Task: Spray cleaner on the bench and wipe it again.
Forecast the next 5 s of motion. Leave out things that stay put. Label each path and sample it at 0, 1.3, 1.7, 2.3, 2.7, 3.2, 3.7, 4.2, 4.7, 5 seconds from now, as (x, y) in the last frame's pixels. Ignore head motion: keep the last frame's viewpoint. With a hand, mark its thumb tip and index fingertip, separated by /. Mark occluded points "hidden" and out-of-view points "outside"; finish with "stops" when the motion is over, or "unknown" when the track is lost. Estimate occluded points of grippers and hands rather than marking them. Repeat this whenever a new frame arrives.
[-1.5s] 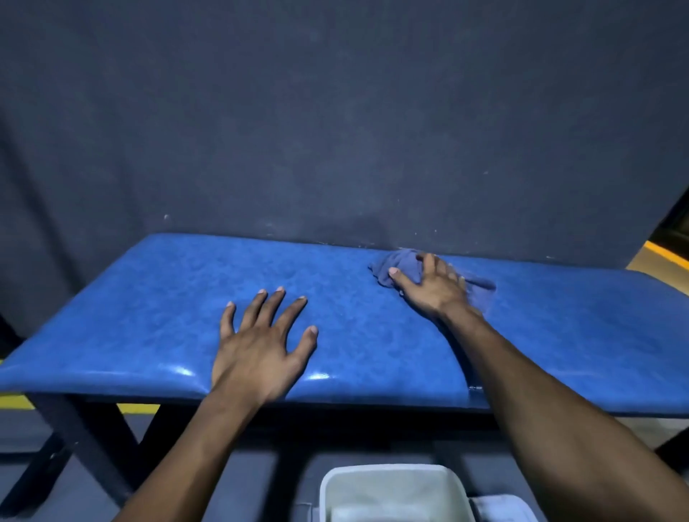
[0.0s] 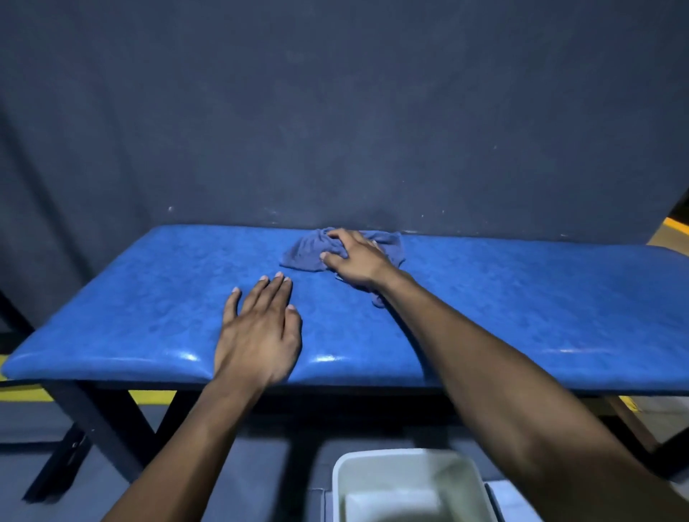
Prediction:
purple-blue cleaning cloth: (328, 250) (430, 281) (333, 305) (346, 265) (357, 318) (381, 319) (363, 280) (298, 260) (342, 319) (312, 258)
left hand: (290, 308)/(285, 277) (293, 309)/(296, 279) (279, 297)/(273, 256) (285, 308)/(287, 281) (289, 305)/(290, 280) (449, 325)/(409, 290) (421, 297)/(399, 276) (358, 256)/(335, 243) (359, 319)/(362, 299) (371, 256)/(359, 244)
right hand: (326, 254)/(327, 235) (429, 274)/(426, 257) (354, 328)/(349, 308) (349, 285)/(342, 268) (366, 318)/(359, 296) (487, 313)/(459, 294) (484, 315)/(461, 294) stops

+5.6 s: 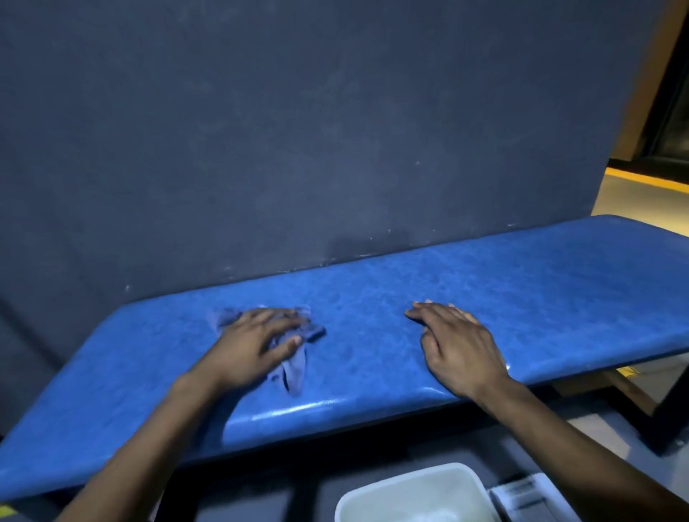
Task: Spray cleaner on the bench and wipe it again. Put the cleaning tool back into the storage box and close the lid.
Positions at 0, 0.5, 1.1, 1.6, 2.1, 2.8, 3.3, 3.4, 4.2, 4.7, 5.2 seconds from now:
purple-blue cleaning cloth: (278, 342) (349, 344) (314, 338) (355, 328) (306, 301) (362, 336) (316, 347) (318, 366) outside outside outside
left hand: (299, 341)/(305, 323) (375, 358)/(374, 330) (335, 345)/(322, 327) (375, 332)/(367, 314) (347, 294)/(337, 285) (385, 335)/(380, 319) (328, 340)/(326, 316) (323, 349)/(326, 325) outside outside (322, 518)/(320, 483)
right hand: (430, 334)/(412, 315) (432, 334)/(412, 316) (431, 332)/(411, 314) (432, 333)/(412, 314) (429, 331)/(411, 313) (420, 334)/(412, 317) (421, 334)/(413, 318) (421, 334)/(413, 318) (360, 513)/(355, 459) outside (464, 490)/(424, 470)

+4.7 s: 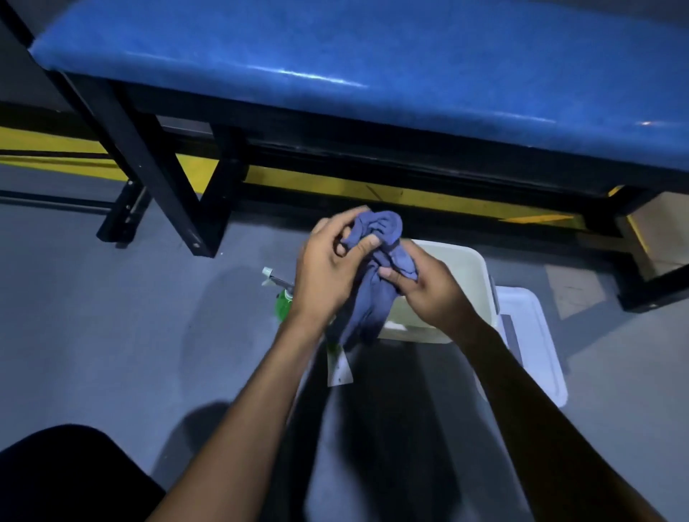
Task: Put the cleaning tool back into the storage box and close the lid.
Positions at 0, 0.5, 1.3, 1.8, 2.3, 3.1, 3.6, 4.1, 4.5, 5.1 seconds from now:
purple-blue cleaning cloth: (371, 274) (433, 225) (402, 298) stops
white and green tube: (338, 361) (338, 361) (338, 361) (364, 329) (397, 289) (406, 292) stops
green spray bottle: (284, 301) (284, 301) (284, 301) (284, 301) (284, 301) (293, 300) (310, 351) (395, 287) (388, 297) (388, 297)
white box lid with grey handle: (527, 344) (527, 344) (527, 344) (527, 344) (527, 344) (527, 344) (527, 344) (527, 344) (527, 344) (509, 354)
left hand: (375, 235)/(371, 220) (380, 198)/(387, 172) (353, 264)/(363, 240) (333, 254)/(342, 230) (313, 248)/(318, 224) (300, 235)/(310, 215) (288, 229)/(296, 213) (311, 237)/(317, 219) (361, 258)/(371, 236) (434, 286)/(442, 273)
right hand: (387, 268)/(384, 245) (526, 210)/(490, 191) (361, 324)/(355, 324) unknown

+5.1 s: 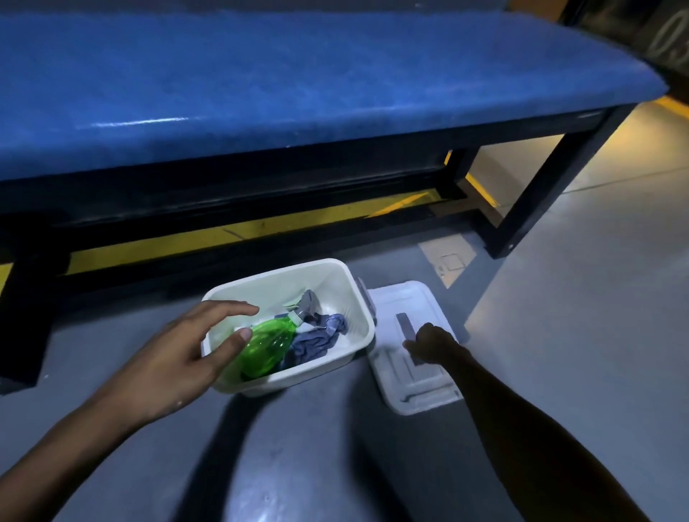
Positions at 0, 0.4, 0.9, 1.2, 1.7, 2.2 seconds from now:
white box lid with grey handle: (413, 344) (429, 290) (259, 321) (268, 322) (287, 320) (287, 320)
left hand: (250, 331)/(262, 310) (189, 320)/(190, 290) (182, 358)/(191, 364) (199, 347)/(207, 356) (214, 346)/(215, 352) (223, 347)/(217, 338)
right hand: (403, 340)/(422, 343) (440, 288)/(447, 279) (288, 311)/(273, 309) (290, 312)/(273, 302) (370, 287)/(370, 307) (362, 297)/(358, 304)

